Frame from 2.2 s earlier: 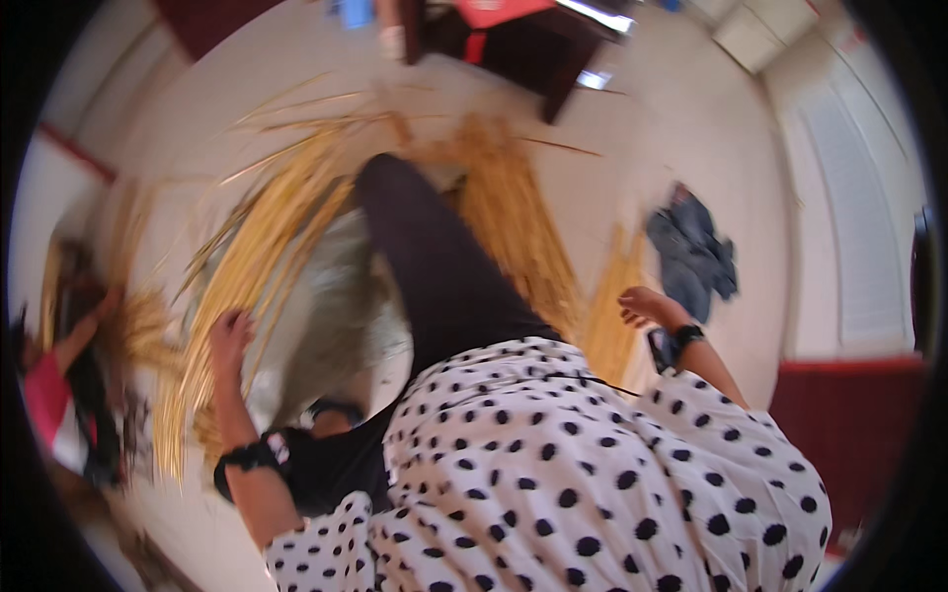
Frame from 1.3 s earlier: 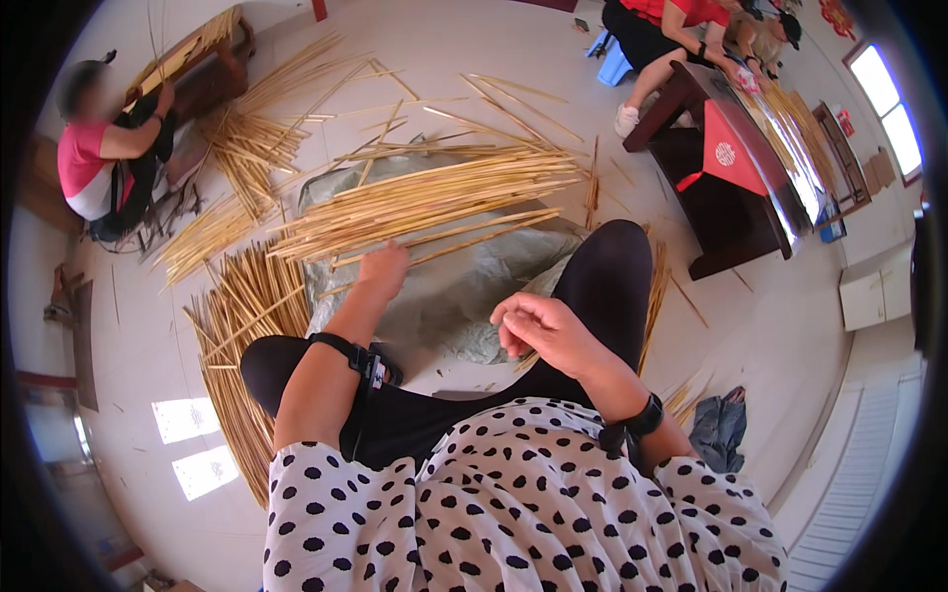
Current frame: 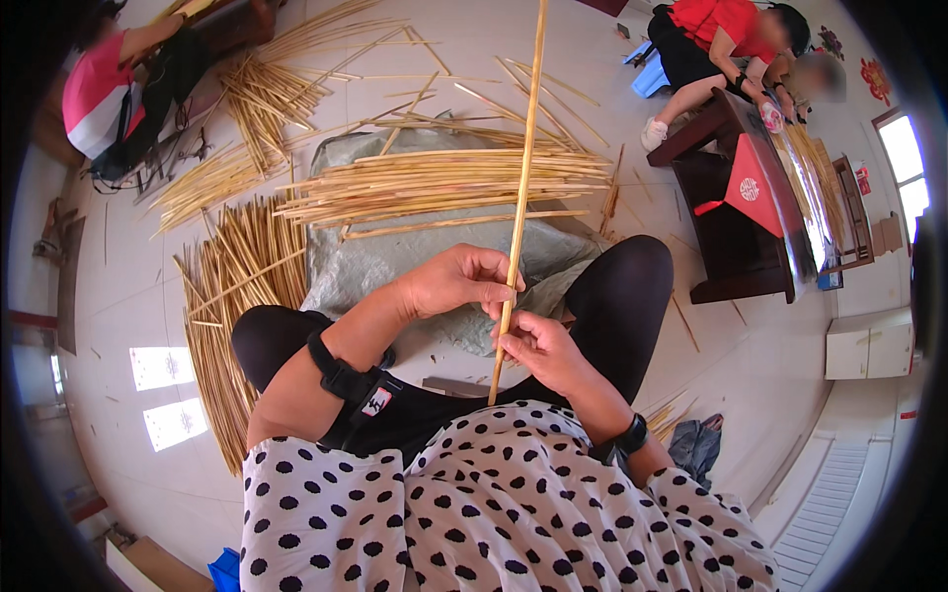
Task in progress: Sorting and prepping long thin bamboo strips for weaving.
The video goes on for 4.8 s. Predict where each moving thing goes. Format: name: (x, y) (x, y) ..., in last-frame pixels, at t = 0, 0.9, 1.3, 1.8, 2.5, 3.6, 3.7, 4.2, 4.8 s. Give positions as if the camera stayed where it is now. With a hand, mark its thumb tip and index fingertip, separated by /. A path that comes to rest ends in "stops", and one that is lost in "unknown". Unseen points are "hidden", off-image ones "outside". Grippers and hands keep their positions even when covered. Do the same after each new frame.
long yellow bamboo strip: (523, 200) (515, 201) (540, 219) (562, 228) (580, 207) (533, 203) (531, 200) (515, 192) (508, 203)
thin golden bamboo strip: (467, 222) (467, 222) (467, 221) (481, 233) (203, 100) (255, 253) stops
thin golden bamboo strip: (247, 280) (247, 280) (247, 280) (247, 280) (247, 280) (247, 280) (247, 280) (252, 283) (224, 239)
left hand: (512, 291)/(520, 286) (501, 247)/(493, 263) (422, 236)/(423, 231) (416, 240)/(415, 237) (211, 180)/(205, 175) (280, 269)/(282, 269) (285, 262)/(285, 263) (277, 257)/(279, 259) (258, 291)/(245, 283)
right hand: (501, 338)/(495, 333) (503, 335)/(496, 331) (518, 329)/(510, 326) (532, 309)/(526, 307) (540, 300)/(534, 298) (517, 286)/(513, 289) (517, 286)/(513, 287) (509, 282)/(506, 285) (505, 289)/(502, 291)

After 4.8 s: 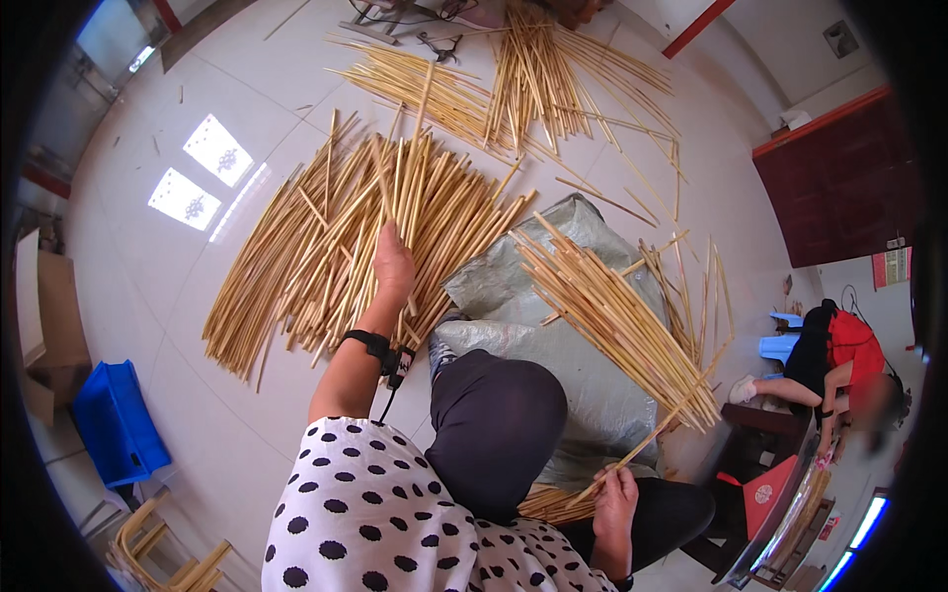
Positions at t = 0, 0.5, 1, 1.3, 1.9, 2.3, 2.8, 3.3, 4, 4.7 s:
long yellow bamboo strip: (671, 416) (664, 415) (665, 409) (658, 401) (664, 393) (669, 400) (681, 425) (684, 453) (681, 488) (667, 478)
thin golden bamboo strip: (390, 219) (427, 261) (420, 235) (420, 235) (420, 235) (420, 235) hidden hidden hidden hidden
thin golden bamboo strip: (410, 160) (372, 189) (372, 189) hidden hidden hidden hidden hidden hidden hidden
slender tan bamboo strip: (317, 213) (317, 213) (325, 221) (329, 228) (357, 215) hidden hidden hidden hidden hidden
left hand: (400, 243)/(395, 223) (418, 295)/(418, 277) (345, 235)/(330, 229) (333, 230)/(318, 231) (361, 230)/(357, 215) (369, 258)/(367, 236) (365, 278)/(370, 255) (404, 214)/(407, 186) (630, 367)/(630, 356) (605, 358)/(605, 352)
right hand: (612, 467)/(607, 465) (610, 465)/(605, 463) (614, 457)/(610, 456) (607, 451)/(602, 452) (608, 453)/(603, 453) (606, 462)/(601, 460) (611, 480)/(606, 478) (616, 493)/(609, 489) (611, 529)/(605, 522) (611, 513)/(603, 509)

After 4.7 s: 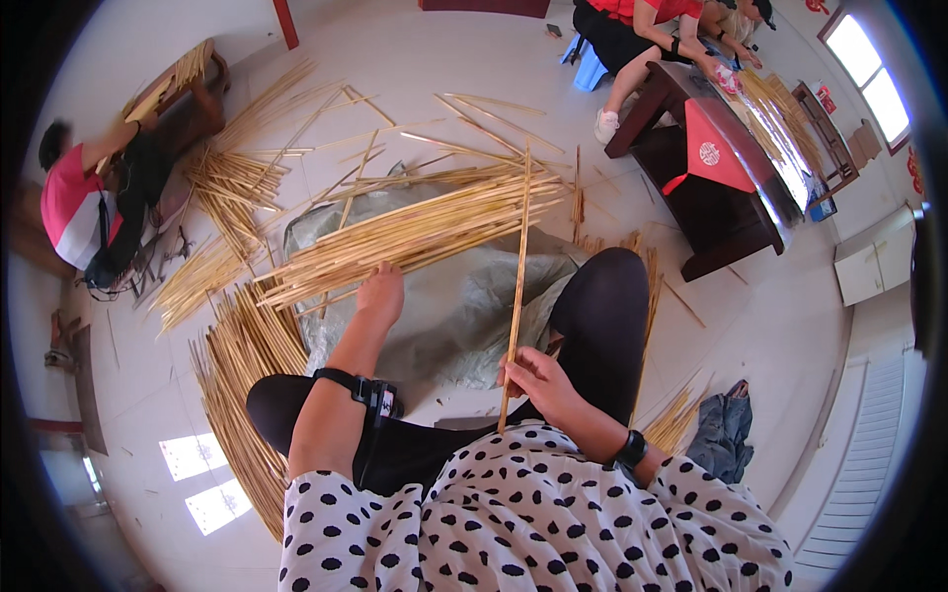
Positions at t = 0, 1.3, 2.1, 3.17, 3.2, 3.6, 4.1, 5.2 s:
long yellow bamboo strip: (520, 281) (500, 240) (473, 254) (466, 232) (466, 231) (471, 231) (487, 230) (466, 191)
brown-mottled bamboo strip: (422, 260) (443, 248) (461, 263) (446, 241) (445, 240) (437, 239) (443, 243) (415, 204)
left hand: (395, 276)/(394, 272) (455, 297)/(458, 294) (476, 309)/(490, 300) (467, 298)/(477, 298) (467, 298)/(477, 298) (468, 303)/(472, 303) (463, 308)/(475, 300) (462, 315)/(472, 305)
right hand: (508, 360)/(502, 363) (493, 378)/(489, 372) (490, 382)/(485, 381) (503, 364)/(488, 372) stops

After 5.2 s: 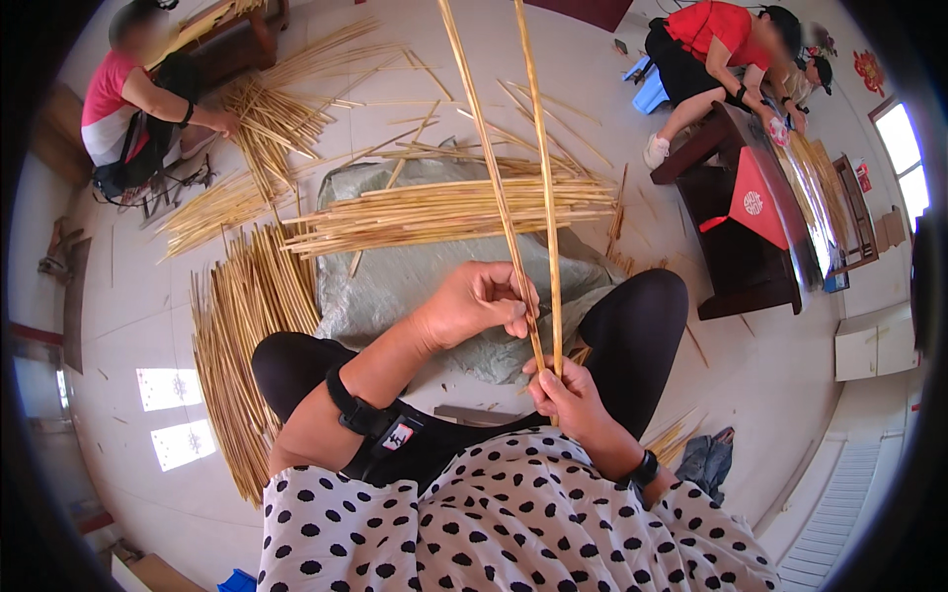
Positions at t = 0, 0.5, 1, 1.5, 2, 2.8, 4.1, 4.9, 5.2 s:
long yellow bamboo strip: (547, 185) (527, 178) (483, 194) (486, 191) (502, 209) (536, 266) (526, 260) (527, 243) (539, 243)
brown-mottled bamboo strip: (496, 185) (454, 165) (396, 204) (392, 206) (411, 220) (481, 265) (465, 260) (465, 221) (473, 205)
left hand: (525, 309)/(536, 301) (528, 310)/(526, 309) (345, 151)/(359, 143) (339, 148)/(350, 157) (358, 154)/(376, 153) (440, 189)/(449, 197) (437, 184)/(431, 206) (456, 201)/(472, 202) (496, 256)/(508, 252)
right hand: (543, 373)/(526, 368) (535, 378)/(520, 371) (533, 382)/(520, 377) (533, 380)/(521, 373) (536, 385)/(520, 385) (555, 357)/(529, 361) (560, 374)/(529, 387) (551, 365)/(535, 375) (551, 360)/(537, 367)

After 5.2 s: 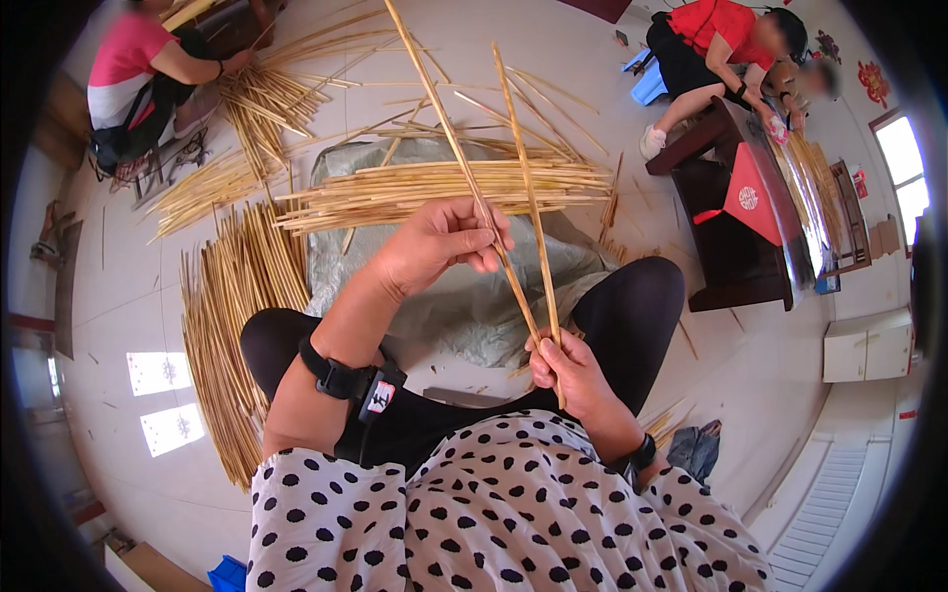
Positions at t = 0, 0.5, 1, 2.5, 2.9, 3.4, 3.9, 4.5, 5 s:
long yellow bamboo strip: (535, 219) (537, 204) (493, 173) (488, 201) (476, 201) (470, 202) (517, 187) (652, 214) (760, 306)
brown-mottled bamboo strip: (470, 178) (453, 162) (465, 164) (481, 205) (472, 201) (464, 202) (509, 189) (498, 181) (466, 167)
left hand: (492, 229)/(504, 225) (475, 211)/(497, 222) (484, 211)/(496, 216) (514, 246)/(514, 251) (493, 237)/(492, 242) (507, 263)/(502, 269) (524, 292)/(519, 295) (505, 257)/(512, 254) (478, 234)/(484, 235)
right hand: (544, 337)/(530, 344) (540, 333)/(529, 336) (529, 346)/(516, 345) (564, 317)/(520, 338) (528, 334)/(504, 344) (499, 359)/(501, 358) (503, 359)/(508, 351) (576, 330)/(569, 320) (705, 337)/(703, 337)

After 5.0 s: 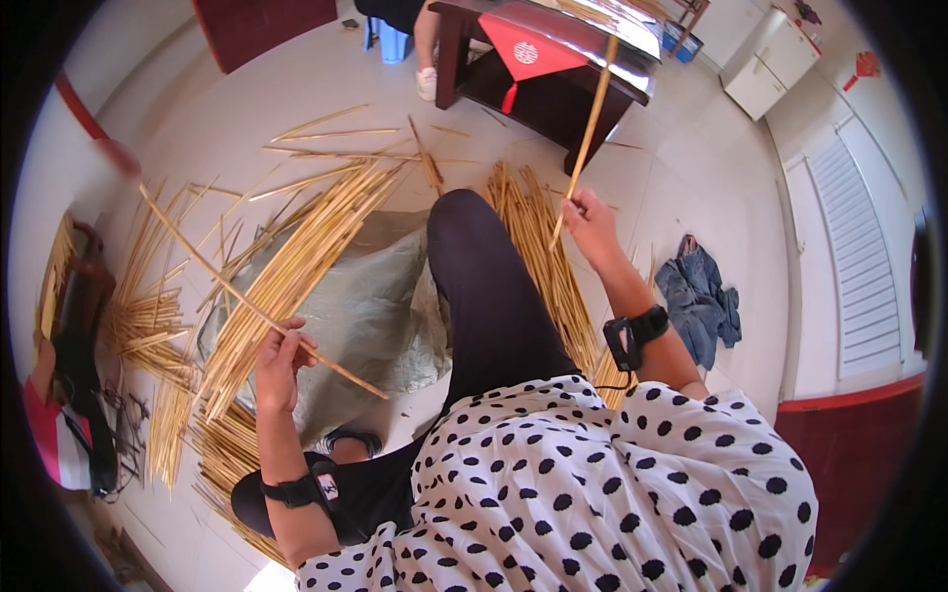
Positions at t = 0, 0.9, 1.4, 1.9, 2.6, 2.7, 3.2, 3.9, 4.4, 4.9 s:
brown-mottled bamboo strip: (240, 296) (238, 320) (248, 287) (328, 246) (416, 159) (423, 156) (427, 154) (262, 154) (141, 216) (49, 375)
left hand: (289, 329)/(298, 321) (292, 338)/(299, 332) (313, 331)/(323, 333) (386, 359)/(388, 365) (382, 365)/(383, 363) (379, 363)/(381, 362) (371, 358)/(371, 356) (301, 327)/(306, 327) (225, 331)/(232, 330) (144, 437)/(142, 427)
right hand: (563, 206)/(564, 206) (544, 296)/(552, 304) (531, 201)/(527, 205) (378, 326)/(363, 313) (399, 204)/(397, 209) (406, 197)/(404, 202) (403, 209)/(403, 214) (433, 174)/(429, 183) (441, 175)/(437, 181) (445, 172)/(442, 174)

